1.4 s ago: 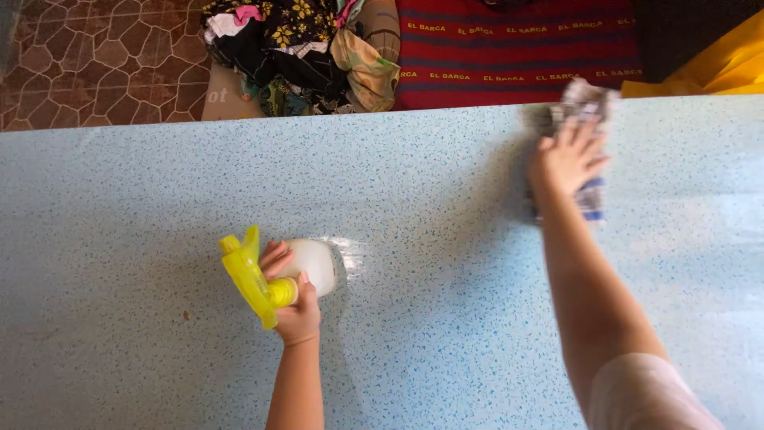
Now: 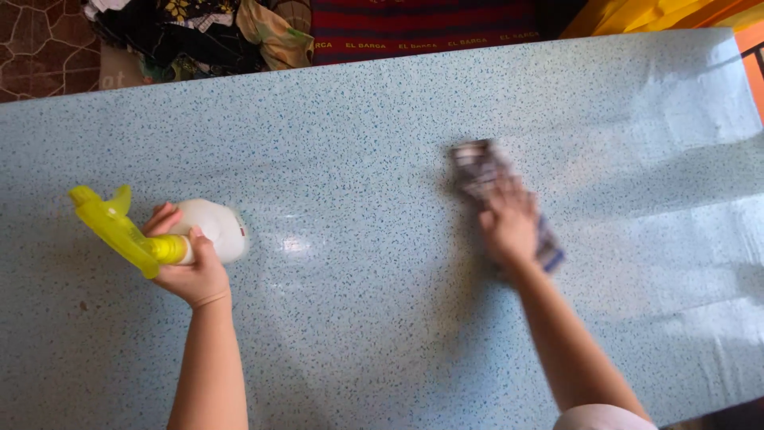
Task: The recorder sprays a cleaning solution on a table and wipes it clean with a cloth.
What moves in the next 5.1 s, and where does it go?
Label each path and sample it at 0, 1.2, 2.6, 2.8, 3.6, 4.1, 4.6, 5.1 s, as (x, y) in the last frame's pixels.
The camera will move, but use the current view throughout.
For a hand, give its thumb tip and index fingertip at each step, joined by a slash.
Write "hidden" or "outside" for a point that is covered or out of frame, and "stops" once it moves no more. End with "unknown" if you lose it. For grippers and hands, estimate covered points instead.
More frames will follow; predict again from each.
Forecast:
white spray bottle with yellow trigger: (185, 239) (213, 301) (233, 368) (235, 378) (276, 397) (272, 408) (270, 409) outside
blue and white plaid cloth: (503, 205) (492, 333) (562, 401) (596, 393) (678, 367) (496, 389) (583, 340) (374, 398)
left hand: (195, 233)/(177, 218) (234, 290)/(213, 277) (253, 358)/(231, 341) (254, 368)/(236, 353) (291, 385)/(269, 375) (283, 393)/(262, 384) (287, 394)/(264, 385) outside/(177, 428)
right hand: (489, 212)/(494, 171) (459, 318)/(480, 289) (534, 392)/(548, 356) (568, 370)/(593, 350) (660, 351)/(683, 335) (482, 414)/(461, 370) (546, 335)/(566, 303) (337, 416)/(338, 372)

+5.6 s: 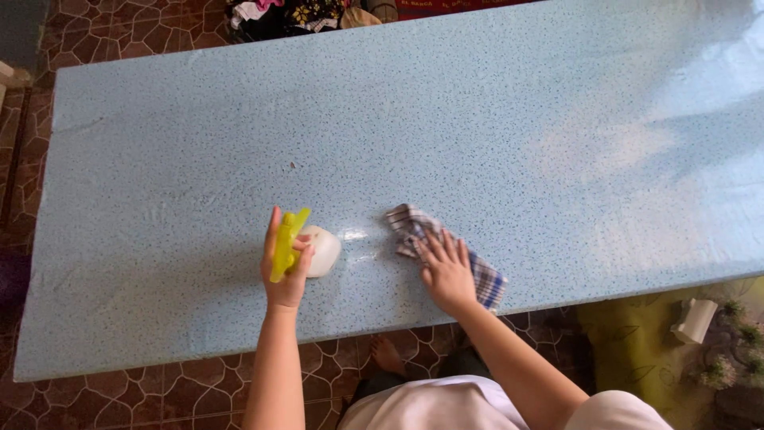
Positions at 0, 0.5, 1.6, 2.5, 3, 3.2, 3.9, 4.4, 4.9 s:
white spray bottle with yellow trigger: (307, 250) (306, 258) (318, 294) (338, 331) (204, 265) (201, 242) (193, 232) stops
blue and white plaid cloth: (445, 256) (457, 258) (452, 255) (458, 240) (487, 225) (488, 227) (341, 239) (463, 254) (292, 303)
left hand: (309, 244)/(272, 210) (309, 246)/(307, 217) (316, 236)/(309, 235) (335, 275)/(332, 269) (171, 238)/(147, 227) (181, 218)/(156, 205) (186, 221)/(154, 193) (184, 212)/(149, 192) (186, 212)/(154, 187)
right hand: (424, 263)/(418, 237) (433, 266)/(430, 235) (428, 266)/(426, 234) (435, 253)/(430, 221) (470, 232)/(472, 208) (468, 229)/(475, 206) (318, 250)/(320, 223) (448, 255)/(455, 225) (277, 325)/(268, 290)

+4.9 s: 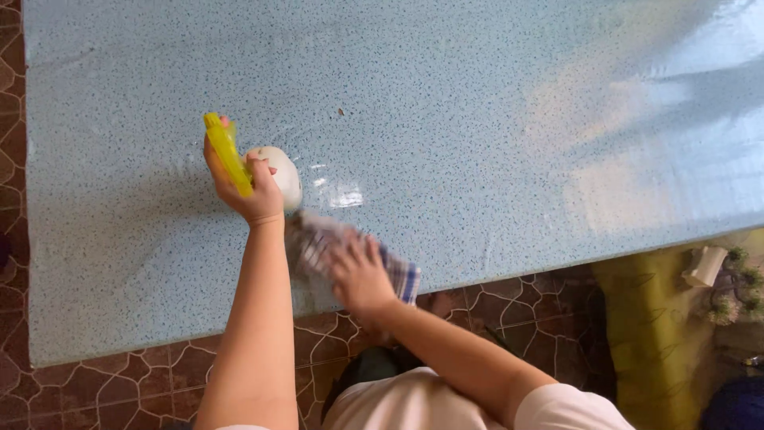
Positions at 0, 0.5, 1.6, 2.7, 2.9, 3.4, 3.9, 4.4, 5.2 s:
white spray bottle with yellow trigger: (257, 174) (255, 174) (251, 167) (243, 145) (244, 145) (239, 150) (243, 147) (238, 149) (240, 104)
blue and white plaid cloth: (352, 259) (569, 220) (462, 188) (347, 127) (415, 141) (520, 134) (364, 139) (553, 114) (369, 115)
left hand: (250, 156)/(212, 124) (248, 159)/(210, 125) (248, 153)/(209, 124) (234, 133)/(196, 99) (230, 133)/(193, 98) (229, 135)/(191, 100) (233, 134)/(196, 97) (229, 138)/(190, 106) (222, 97)/(188, 65)
right hand: (338, 282)/(326, 246) (545, 224)/(563, 199) (441, 192)/(452, 162) (327, 143)/(313, 111) (397, 155)/(384, 124) (499, 127)/(521, 94) (342, 150)/(328, 122) (536, 105)/(557, 82) (348, 132)/(338, 96)

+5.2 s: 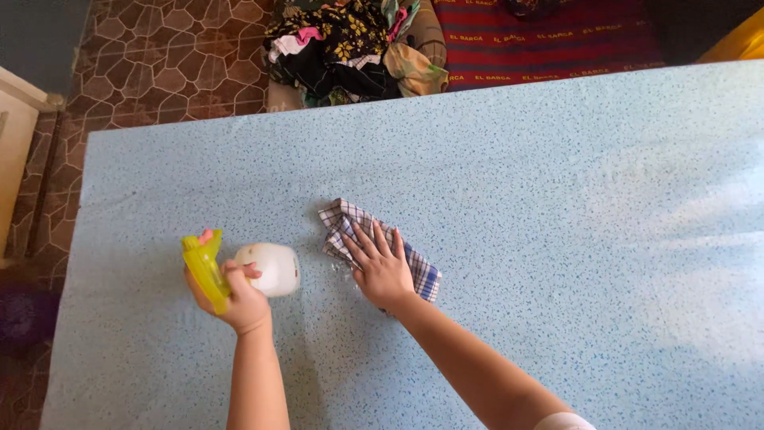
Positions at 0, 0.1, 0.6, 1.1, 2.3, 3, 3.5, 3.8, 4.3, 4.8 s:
white spray bottle with yellow trigger: (247, 271) (258, 251) (284, 206) (285, 197) (279, 200) (291, 203) (277, 223) (282, 233) (275, 265) (237, 318)
blue and white plaid cloth: (378, 253) (382, 250) (371, 183) (388, 137) (448, 189) (452, 191) (558, 265) (465, 287) (351, 343) (562, 397)
left hand: (229, 268)/(200, 242) (243, 247)/(216, 215) (277, 199)/(248, 165) (275, 194)/(252, 162) (264, 195)/(236, 159) (276, 192)/(249, 158) (273, 211)/(247, 175) (277, 219)/(256, 185) (269, 256)/(250, 221) (228, 302)/(206, 268)
right hand: (357, 270)/(348, 237) (356, 264)/(348, 229) (349, 196)/(341, 163) (368, 147)/(360, 117) (425, 199)/(418, 170) (431, 196)/(437, 167) (528, 253)/(543, 225) (440, 280)/(461, 252) (324, 353)/(321, 316) (538, 383)/(561, 351)

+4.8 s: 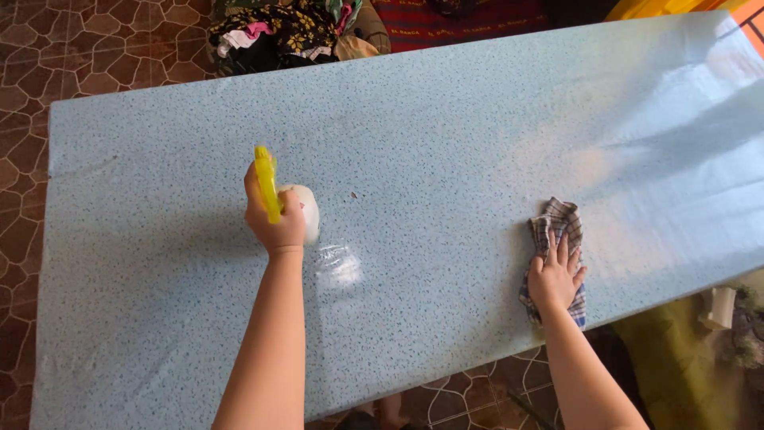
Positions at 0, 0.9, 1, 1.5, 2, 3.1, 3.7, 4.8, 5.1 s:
white spray bottle with yellow trigger: (288, 208) (187, 386) (156, 425) outside outside outside outside outside outside
blue and white plaid cloth: (555, 263) (335, 316) (330, 302) (253, 365) (307, 314) (320, 269) (308, 281) (378, 274) (155, 387)
left hand: (279, 193)/(257, 158) (126, 391)/(85, 361) (79, 428)/(58, 397) (41, 402)/(39, 373) (8, 392)/(12, 377) outside outside outside outside
right hand: (535, 258)/(549, 229) (314, 340)/(301, 304) (305, 319)/(294, 284) (232, 394)/(216, 358) (291, 331)/(274, 298) (304, 278)/(310, 244) (293, 293)/(284, 260) (365, 277)/(374, 243) (129, 424)/(116, 391)

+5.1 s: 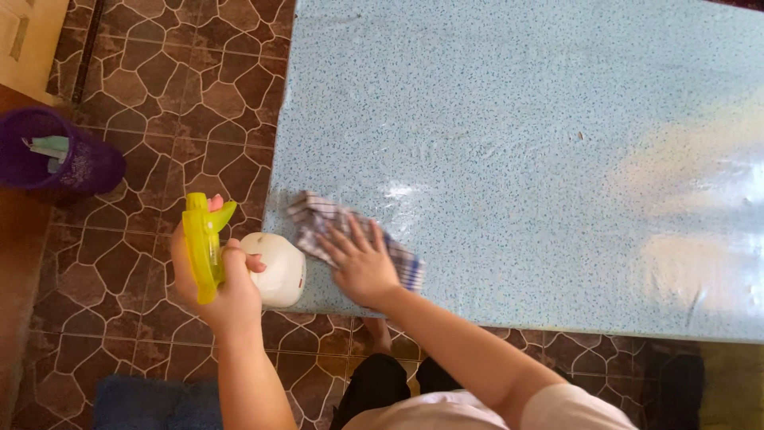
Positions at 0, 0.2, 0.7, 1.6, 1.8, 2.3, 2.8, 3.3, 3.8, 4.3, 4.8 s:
white spray bottle with yellow trigger: (251, 263) (259, 256) (288, 194) (321, 135) (316, 140) (332, 97) (333, 91) (342, 82) stops
blue and white plaid cloth: (353, 245) (353, 205) (443, 223) (372, 12) (374, 3) (568, 28) (436, 74) (537, 133) (521, 172) (462, 198) (526, 232)
left hand: (230, 251)/(204, 208) (243, 240)/(218, 199) (273, 180)/(256, 138) (314, 117)/(300, 86) (306, 128)/(293, 89) (325, 78)/(307, 31) (377, 111)/(296, 71) (339, 162)/(287, 147) (343, 166)/(289, 150) (346, 172)/(293, 157) (343, 170)/(293, 157)
right hand: (331, 267)/(319, 235) (339, 224)/(321, 188) (424, 237)/(419, 200) (345, 23)/outside (351, 8)/outside (549, 17)/outside (408, 84)/(411, 48) (517, 135)/(536, 94) (509, 182)/(510, 144) (455, 203)/(470, 157) (520, 244)/(520, 194)

